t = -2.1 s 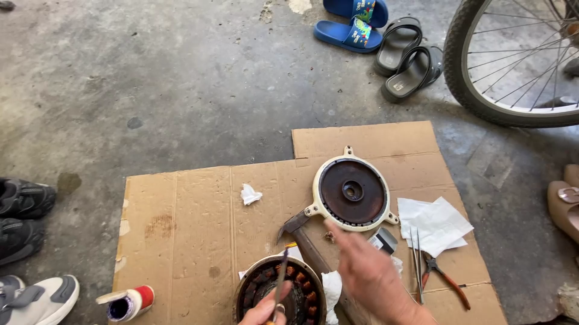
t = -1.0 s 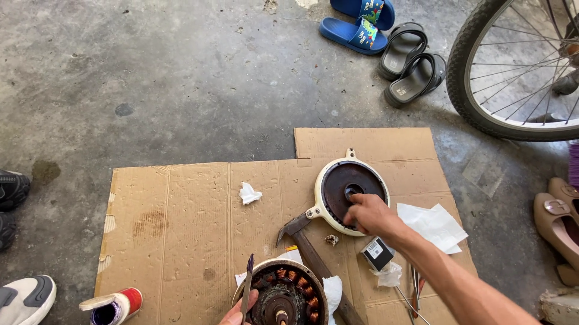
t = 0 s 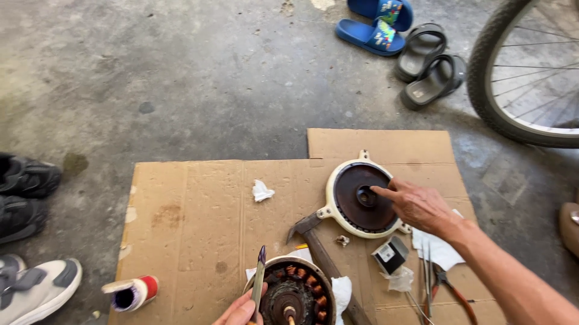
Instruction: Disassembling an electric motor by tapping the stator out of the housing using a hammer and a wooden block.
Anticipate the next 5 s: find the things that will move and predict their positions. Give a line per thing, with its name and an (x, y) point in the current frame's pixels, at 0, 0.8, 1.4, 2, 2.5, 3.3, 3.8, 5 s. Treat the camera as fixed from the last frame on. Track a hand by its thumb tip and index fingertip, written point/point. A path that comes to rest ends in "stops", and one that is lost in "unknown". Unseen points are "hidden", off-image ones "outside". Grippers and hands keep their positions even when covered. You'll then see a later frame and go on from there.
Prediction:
orange-handled knife: hidden (237, 222) (248, 240) (207, 288) (111, 232) (194, 205) (210, 200) (210, 200)
red-handled pliers: (447, 290) (447, 290) (447, 290) (447, 290) (357, 249) (231, 191) stops
steel ball bearing: hidden hidden hidden hidden hidden hidden (189, 209) outside
right hand: (397, 200)/(374, 188) (420, 279)/(422, 248) outside/(421, 309) (468, 299)/(483, 276) unknown

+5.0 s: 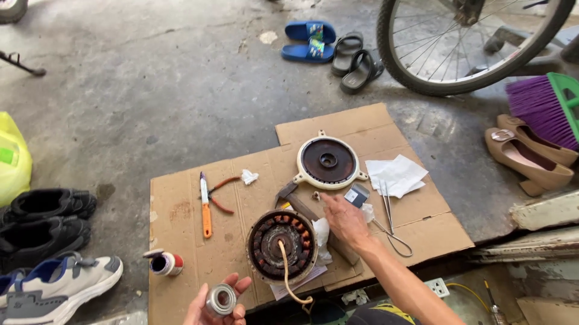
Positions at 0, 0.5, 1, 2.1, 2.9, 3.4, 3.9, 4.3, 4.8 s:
steel ball bearing: (222, 301) (213, 299) hidden outside (215, 315) (216, 311) (308, 197) (323, 147) (328, 149)
small crumpled tissue: (249, 177) (249, 177) (238, 177) (369, 227) (377, 236) (360, 238) hidden hidden hidden
right hand: (327, 208)/(321, 193) (274, 192)/(269, 180) (241, 172)/(244, 173) (391, 226)/(386, 222) (380, 234)/(383, 232) (362, 238)/(366, 241) (360, 238)/(363, 242) (356, 229)/(360, 232) (352, 230)/(356, 236)

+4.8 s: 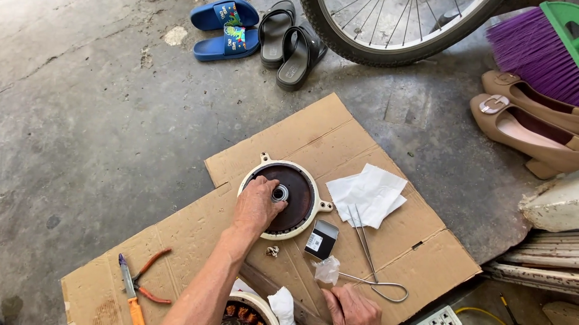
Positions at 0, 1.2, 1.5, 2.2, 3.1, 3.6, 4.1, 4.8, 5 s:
wooden-handled hammer: (270, 287) (270, 287) (270, 287) (270, 287) (270, 287) (270, 287) (280, 275) (297, 324) outside
left hand: (282, 204)/(278, 184) (283, 205)/(278, 186) (284, 206)/(278, 186) (281, 207)/(279, 189) outside/(299, 322) outside outside outside outside
right hand: (328, 290)/(334, 297) (328, 292)/(333, 297) (329, 291)/(334, 296) (331, 293)/(336, 285) (349, 293)/(350, 294) (308, 280)/(303, 259) (266, 271)/(271, 260) (258, 302)/(271, 296) outside

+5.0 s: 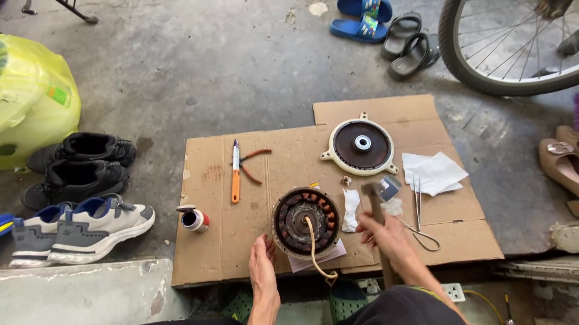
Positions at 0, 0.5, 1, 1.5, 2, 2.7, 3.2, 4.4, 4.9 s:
steel ball bearing: (363, 143) (363, 143) (363, 143) (363, 143) (363, 143) (363, 143) (363, 143) (356, 148) (393, 139)
wooden-handled hammer: (381, 235) (360, 236) (352, 230) (353, 228) (373, 243) (354, 253) (352, 219) (395, 175) (446, 176)
motor stator with copper coils in housing: (307, 222) (308, 219) (307, 220) (306, 219) (303, 222) (302, 224) (297, 204) (288, 175) (288, 175)
round cream-rimmed motor cover: (362, 146) (362, 146) (362, 146) (362, 146) (362, 146) (362, 146) (362, 146) (357, 148) (392, 139)
printed paper sheet with yellow corner: (317, 258) (317, 258) (317, 258) (317, 258) (317, 258) (296, 265) hidden (308, 204) (308, 204)
left hand: (258, 240)/(267, 234) (255, 227)/(273, 226) (252, 225)/(272, 223) (252, 226)/(262, 221) (300, 158)/(304, 175) (294, 171)/(307, 185) (281, 161)/(291, 174) (335, 125)/(326, 138) (359, 114)/(357, 127)
right hand: (362, 216)/(359, 218) (344, 215)/(339, 216) (338, 205)/(337, 221) (338, 204)/(334, 220) (359, 219)/(354, 232) (342, 246)/(336, 234) (340, 212)/(333, 202) (388, 154)/(388, 154) (435, 153)/(435, 145)

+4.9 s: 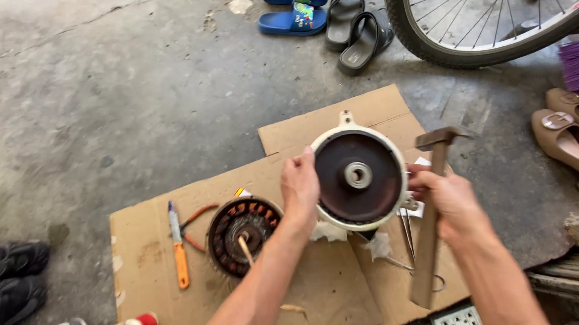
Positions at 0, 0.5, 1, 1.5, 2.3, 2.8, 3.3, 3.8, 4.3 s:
steel ball bearing: (358, 175) (363, 293) (318, 303) (316, 293) stops
wooden-handled hammer: (431, 217) outside outside outside outside outside outside outside outside
round cream-rimmed motor cover: (356, 179) (367, 300) (317, 307) (315, 300) (314, 302) (313, 306) (314, 301) stops
left hand: (310, 156)/(312, 167) (313, 305)/(323, 297) (273, 306)/(270, 285) outside/(294, 299) (320, 324)/(296, 298) outside/(300, 299) (322, 319)/(300, 297) (323, 317)/(306, 288) (324, 314)/(309, 291)
right hand: (411, 187)/(408, 173) (426, 291)/(415, 281) outside/(359, 305) outside outside outside outside outside outside

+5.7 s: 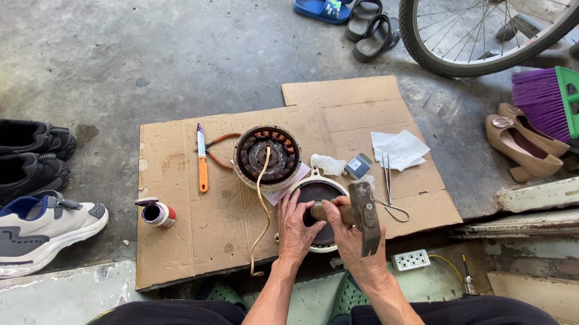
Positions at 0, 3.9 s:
wooden-handled hammer: (346, 215) (354, 145)
right hand: (327, 212)/(332, 204) (537, 178)/(549, 184)

